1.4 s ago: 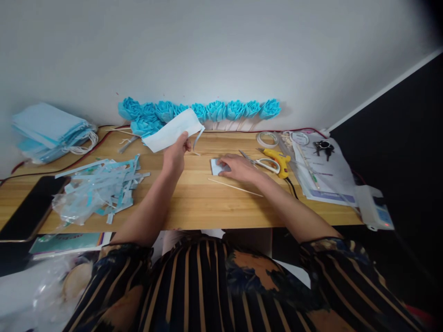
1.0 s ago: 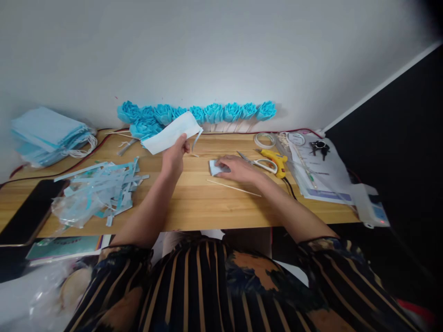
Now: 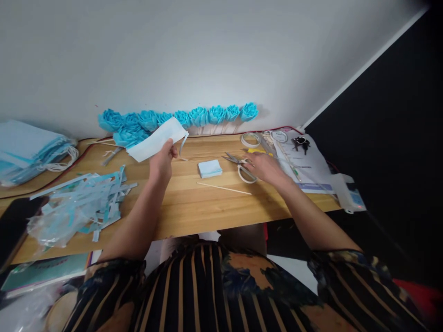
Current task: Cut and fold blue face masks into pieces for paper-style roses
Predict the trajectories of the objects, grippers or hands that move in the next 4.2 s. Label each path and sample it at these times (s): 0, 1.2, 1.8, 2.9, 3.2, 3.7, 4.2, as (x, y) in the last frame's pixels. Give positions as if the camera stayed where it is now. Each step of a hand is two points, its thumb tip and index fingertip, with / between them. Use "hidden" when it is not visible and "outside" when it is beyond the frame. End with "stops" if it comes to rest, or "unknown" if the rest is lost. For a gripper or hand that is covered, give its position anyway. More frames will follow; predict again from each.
light blue face mask: (158, 140) (158, 137) (170, 140) stops
white-handled scissors: (240, 163) (199, 148) (207, 150) stops
left hand: (173, 137)/(168, 140) (176, 139)/(176, 155) (187, 142)/(184, 157) stops
right hand: (243, 165)/(241, 160) (200, 153)/(192, 152) (208, 156)/(198, 149) (208, 156)/(198, 151) (208, 156)/(198, 151) (207, 156)/(198, 151) (204, 158)/(198, 151)

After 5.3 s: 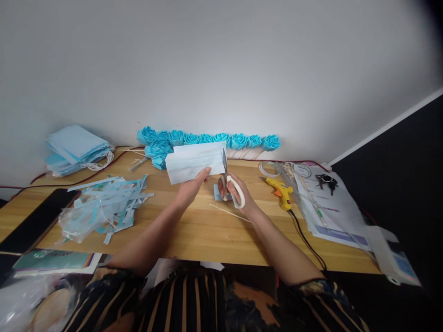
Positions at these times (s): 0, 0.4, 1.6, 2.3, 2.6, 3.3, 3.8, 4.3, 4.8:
light blue face mask: (196, 162) (198, 163) (198, 162) (200, 164) (203, 166) (205, 165) (203, 165) (193, 161) (185, 151)
left hand: (210, 167)/(204, 182) (212, 169)/(205, 183) (212, 169)/(205, 182) (212, 169)/(207, 178) (215, 171)/(209, 180) (216, 173)/(211, 180) (214, 169)/(210, 171) (204, 163)/(197, 153) (201, 161)/(196, 150)
right hand: (227, 181)/(219, 182) (229, 180)/(223, 184) (226, 179)/(225, 188) (230, 180)/(224, 181) (232, 178)/(225, 179) (232, 178)/(227, 181) (229, 177)/(227, 183) (218, 183)/(216, 176) (215, 185)/(212, 178)

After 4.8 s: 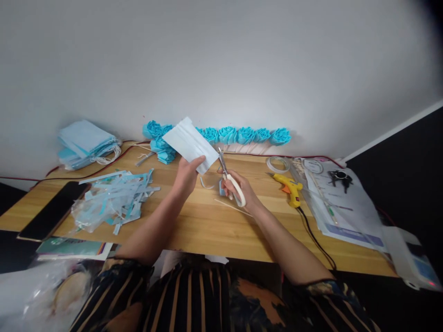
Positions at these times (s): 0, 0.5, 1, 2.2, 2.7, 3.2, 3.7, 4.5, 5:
light blue face mask: (190, 145) (182, 141) (217, 155) (227, 169) (221, 165) (220, 168) (222, 172) (221, 177) (214, 168)
white-handled scissors: (228, 176) (241, 177) (244, 169) (256, 164) (256, 165) (256, 164) (255, 163) (255, 164) (246, 167)
left hand: (207, 155)/(201, 145) (197, 150)/(193, 142) (223, 168)/(219, 163) (220, 165)/(219, 164) (206, 154)/(205, 155) (204, 153)/(202, 158) (211, 157)/(209, 162) (213, 159)/(210, 169) (201, 151)/(200, 161)
right hand: (221, 180)/(217, 173) (239, 184)/(229, 174) (229, 177)/(237, 165) (242, 169)/(246, 157) (241, 169)/(246, 158) (240, 169)/(246, 158) (241, 167)/(244, 155) (240, 169)/(244, 158) (235, 171)/(237, 158)

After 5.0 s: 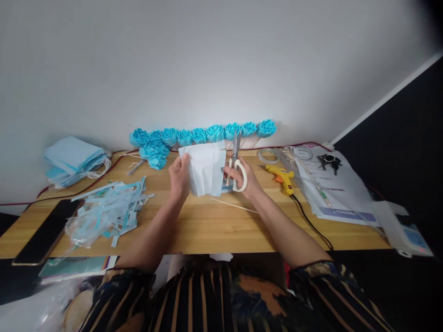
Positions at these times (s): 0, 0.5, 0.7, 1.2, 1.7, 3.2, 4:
light blue face mask: (204, 168) (212, 163) (210, 165) (208, 161) (206, 159) (205, 153) (214, 161)
white-handled scissors: (235, 162) (241, 160) (236, 163) (241, 159) (229, 167) (240, 160) (247, 155)
left hand: (188, 153)/(190, 162) (200, 158)/(203, 159) (200, 159)/(198, 166) (192, 154)/(191, 161) (190, 153)/(190, 161) (192, 155)/(192, 160) (203, 158)/(203, 161)
right hand: (224, 168)/(225, 155) (227, 166)/(231, 154) (223, 169)/(228, 157) (226, 166)/(231, 154) (215, 176)/(221, 164) (225, 168)/(230, 156) (232, 161)/(238, 148)

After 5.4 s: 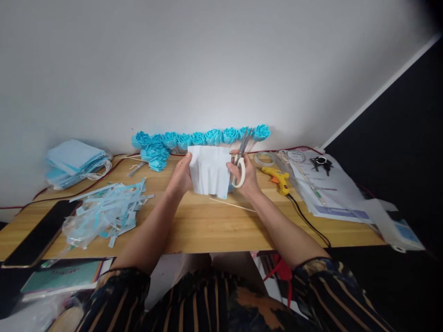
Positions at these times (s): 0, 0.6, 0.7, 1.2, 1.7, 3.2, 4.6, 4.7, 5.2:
white-handled scissors: (240, 159) (238, 159) (239, 159) (241, 156) (242, 155) (249, 151) (240, 158) stops
left hand: (191, 152)/(200, 153) (195, 154)/(196, 154) (194, 153)/(197, 153) (203, 159)/(204, 156) (207, 162)/(207, 162) (202, 157)/(205, 159) (208, 162)/(205, 159) (207, 162)/(205, 159) (216, 166)/(217, 164)
right hand: (226, 164)/(231, 153) (224, 165)/(229, 154) (225, 165)/(230, 154) (231, 158)/(233, 151) (240, 154)/(232, 151) (235, 156)/(241, 148) (225, 165)/(231, 154) (224, 165)/(230, 155) (222, 167)/(228, 156)

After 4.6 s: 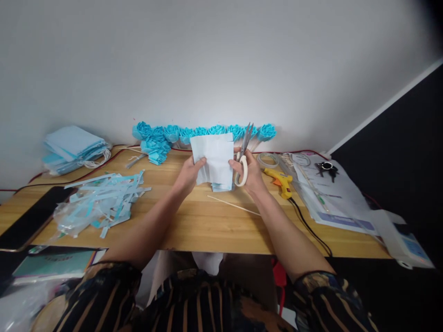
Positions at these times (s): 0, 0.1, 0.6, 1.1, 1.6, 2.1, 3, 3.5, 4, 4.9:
light blue face mask: (213, 160) (214, 160) (216, 161) (208, 160) (209, 162) (219, 175) (173, 143) (182, 145) (188, 144) (188, 143)
white-handled scissors: (243, 156) (242, 156) (240, 158) (231, 161) (235, 159) (249, 152) (220, 174) (215, 175) (218, 171) (218, 172)
left hand: (209, 158)/(206, 155) (209, 158)/(206, 155) (218, 163)/(218, 161) (215, 161)/(213, 159) (212, 158)/(209, 157) (227, 174)/(221, 173) (174, 136)/(172, 136) (185, 139)/(183, 138) (197, 148)/(188, 137) (199, 148)/(194, 138)
right hand: (227, 162)/(234, 152) (227, 162)/(233, 152) (224, 164)/(231, 153) (218, 170)/(222, 159) (222, 165)/(224, 155) (232, 157)/(239, 146) (213, 178)/(208, 175) (208, 178)/(206, 180) (214, 174)/(210, 177) (212, 176)/(210, 179)

